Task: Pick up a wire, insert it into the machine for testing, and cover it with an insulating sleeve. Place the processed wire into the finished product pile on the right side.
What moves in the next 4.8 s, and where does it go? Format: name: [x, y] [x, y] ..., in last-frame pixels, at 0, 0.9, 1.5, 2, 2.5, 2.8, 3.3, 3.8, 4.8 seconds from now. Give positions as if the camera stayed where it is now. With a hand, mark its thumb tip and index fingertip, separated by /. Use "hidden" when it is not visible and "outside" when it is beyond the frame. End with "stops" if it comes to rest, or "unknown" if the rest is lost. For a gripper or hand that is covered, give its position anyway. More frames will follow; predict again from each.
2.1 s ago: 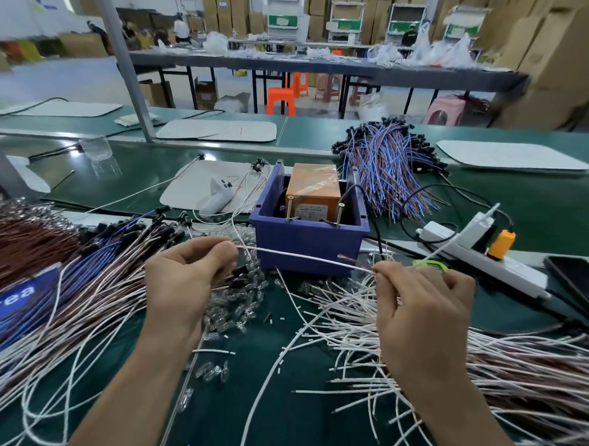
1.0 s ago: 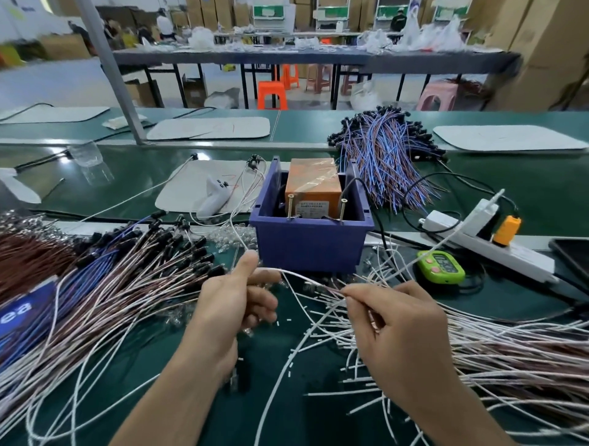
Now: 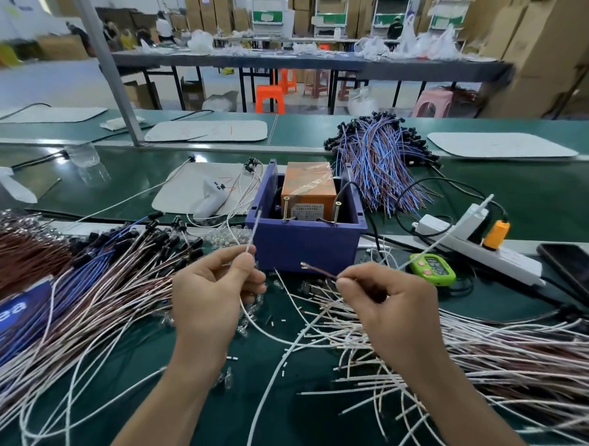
white and brown wire with black socket: [308, 346] [308, 319] [310, 320] [310, 324] [305, 324] [301, 370] [257, 272] [373, 243] [404, 291]
left hand: [245, 254]/[254, 247] [269, 247]/[274, 242] [258, 244]/[265, 249] [255, 243]/[264, 248] [253, 243]/[259, 246] [244, 257]/[255, 257] [182, 221]/[228, 230] [325, 289]/[338, 287] [311, 283]/[320, 267]
right hand: [336, 281]/[336, 283] [361, 219]/[368, 229] [359, 220]/[365, 232] [350, 226]/[360, 237] [348, 228]/[361, 241] [272, 271]/[278, 284] [246, 289]/[264, 312] [424, 162]/[429, 194] [317, 295]/[307, 262]

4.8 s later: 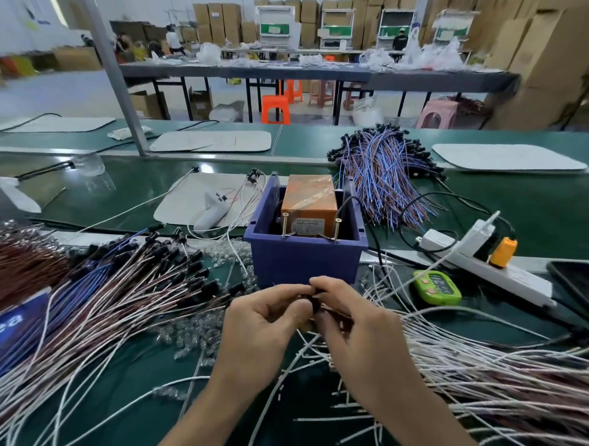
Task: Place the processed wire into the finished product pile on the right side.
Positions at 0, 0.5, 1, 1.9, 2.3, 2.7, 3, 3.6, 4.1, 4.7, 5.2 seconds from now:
white and brown wire with black socket: [405, 315] [406, 326] [412, 330] [406, 327] [404, 330] [404, 330] [420, 323] [431, 325] [427, 320] [442, 324] [442, 322]
small clear bulb-like cap: hidden hidden hidden hidden hidden hidden [272, 285] [332, 322] [321, 326] [326, 327] [326, 340]
left hand: [309, 303]/[318, 288] [308, 295]/[293, 348] [310, 296]/[288, 342] [246, 292]/[258, 274] [250, 295]/[244, 290] [235, 288]/[242, 277] [268, 289]/[273, 271] [330, 333]/[328, 306] [317, 331]/[328, 308] [325, 338]/[332, 318] [333, 367]/[329, 338]
right hand: [315, 316]/[305, 282] [312, 325]/[304, 326] [317, 325]/[311, 327] [315, 347]/[312, 336] [313, 350]/[311, 340] [315, 346]/[311, 332] [325, 322]/[324, 308] [340, 344]/[335, 317] [332, 335]/[325, 320] [336, 335]/[330, 320] [337, 348]/[325, 326]

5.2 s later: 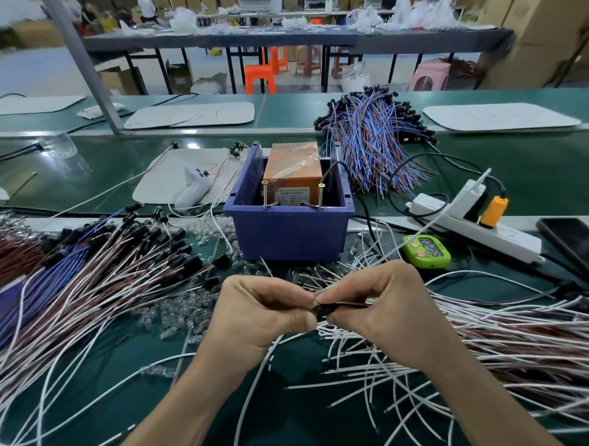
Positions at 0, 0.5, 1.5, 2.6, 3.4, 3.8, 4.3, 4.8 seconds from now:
white and brown wire with black socket: [431, 281] [443, 282] [332, 261] [292, 259] [283, 317] [295, 300] stops
small clear bulb-like cap: [313, 307] [318, 276] hidden hidden hidden hidden hidden hidden
left hand: [320, 333]/[316, 306] [322, 293]/[318, 263] [266, 249]/[277, 244] [175, 240]/[224, 237] [245, 225]/[263, 226] [240, 226]/[249, 238] [228, 221]/[230, 219] [223, 222]/[233, 240]
right hand: [325, 315]/[312, 293] [331, 289]/[323, 276] [434, 232]/[427, 216] [326, 260]/[320, 264] [349, 200]/[354, 208] [334, 208]/[341, 214] [336, 205]/[344, 213] [340, 201]/[348, 211]

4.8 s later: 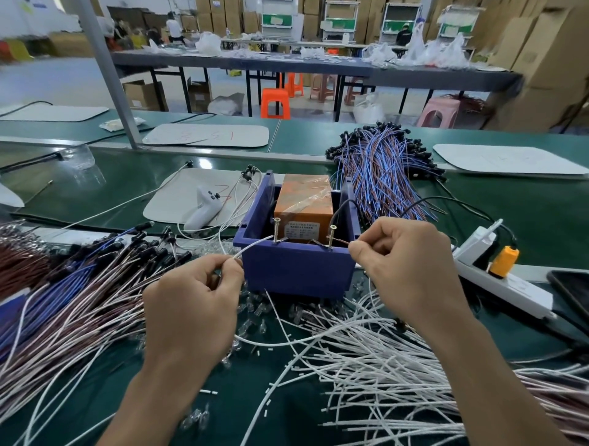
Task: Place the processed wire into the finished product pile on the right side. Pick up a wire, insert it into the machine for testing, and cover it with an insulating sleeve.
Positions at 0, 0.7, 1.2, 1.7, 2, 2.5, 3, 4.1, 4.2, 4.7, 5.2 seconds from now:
white and brown wire with black socket: [299, 341] [301, 340] [225, 333] [275, 252] [267, 212] [206, 274] [219, 218] [236, 203] [223, 218] [236, 200] [236, 200]
white and brown wire with black socket: hidden hidden hidden hidden hidden hidden hidden hidden hidden [141, 282] [132, 251]
left hand: [232, 257]/[241, 276] [230, 255]/[239, 277] [202, 231]/[227, 253] [236, 270]/[250, 234] [134, 238]/[157, 235] [115, 197]/[131, 189] [193, 158]/[207, 162] [143, 183]/[159, 176] [134, 206]/[152, 200] [145, 306]/[154, 297] [128, 263]/[130, 254]
right hand: [350, 244]/[358, 255] [359, 239]/[366, 250] [192, 383]/[212, 328] [216, 145]/[217, 152] [320, 121]/[313, 115] [58, 181]/[55, 117] [213, 144]/[196, 136] [227, 167]/[231, 175] [210, 185]/[215, 193] [166, 286]/[160, 281] [150, 234]/[140, 249]

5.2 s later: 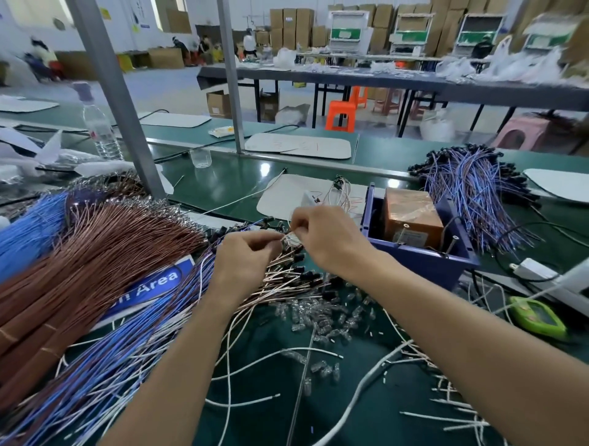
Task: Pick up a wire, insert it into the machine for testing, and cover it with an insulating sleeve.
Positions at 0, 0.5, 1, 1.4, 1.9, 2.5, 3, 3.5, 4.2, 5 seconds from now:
white and brown wire with black socket: [286, 236] [386, 243] [439, 293] [424, 301] [448, 293] [430, 303] [431, 304] [410, 331] [432, 336] [421, 331]
left hand: [279, 245]/[287, 238] [334, 243]/[342, 234] [421, 290]/[440, 290] [419, 301]/[419, 296] [351, 249]/[344, 250] [316, 236]/[317, 242] [327, 243]/[332, 235] [333, 248]/[346, 249] [403, 249]/[400, 260] [381, 248]/[384, 254]
right hand: [301, 225]/[292, 235] [444, 239]/[427, 248] [451, 298]/[442, 295] [430, 309]/[421, 302] [465, 303]/[457, 303] [447, 315]/[440, 315] [439, 312]/[431, 316] [471, 301]/[464, 293] [479, 247]/[482, 251] [468, 246]/[471, 255]

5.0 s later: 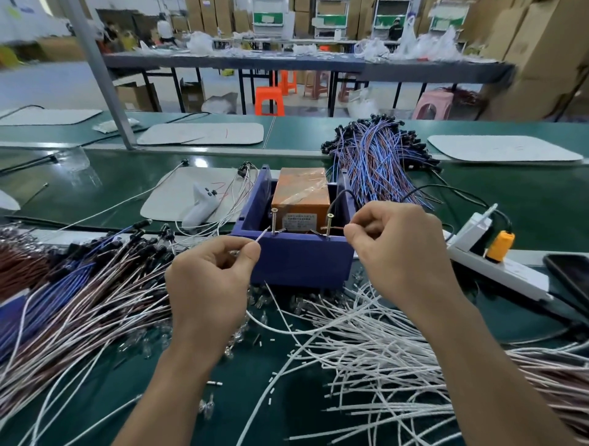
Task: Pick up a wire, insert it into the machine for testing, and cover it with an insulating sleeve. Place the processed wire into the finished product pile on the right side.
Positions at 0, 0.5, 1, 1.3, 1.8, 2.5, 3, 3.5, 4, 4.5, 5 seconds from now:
white and brown wire with black socket: [304, 333] [307, 330] [306, 330] [304, 344] [321, 261] [381, 243] [420, 321] [434, 336] [432, 337] [417, 334] [458, 339]
left hand: [254, 242]/[255, 249] [261, 236]/[265, 248] [255, 234]/[257, 247] [244, 229]/[252, 242] [140, 225]/[184, 224] [315, 283]/[325, 285] [310, 307]/[329, 309] [315, 297]/[313, 312] [323, 282]/[323, 329] [292, 276]/[291, 322] [242, 268]/[222, 310]
right hand: [347, 223]/[350, 234] [349, 221]/[351, 231] [348, 222]/[350, 232] [337, 243]/[346, 256] [308, 275]/[320, 306] [383, 212]/[377, 251] [325, 311]/[307, 278] [325, 313]/[315, 308] [325, 309]/[320, 332] [300, 302]/[293, 322] [336, 300]/[332, 301]

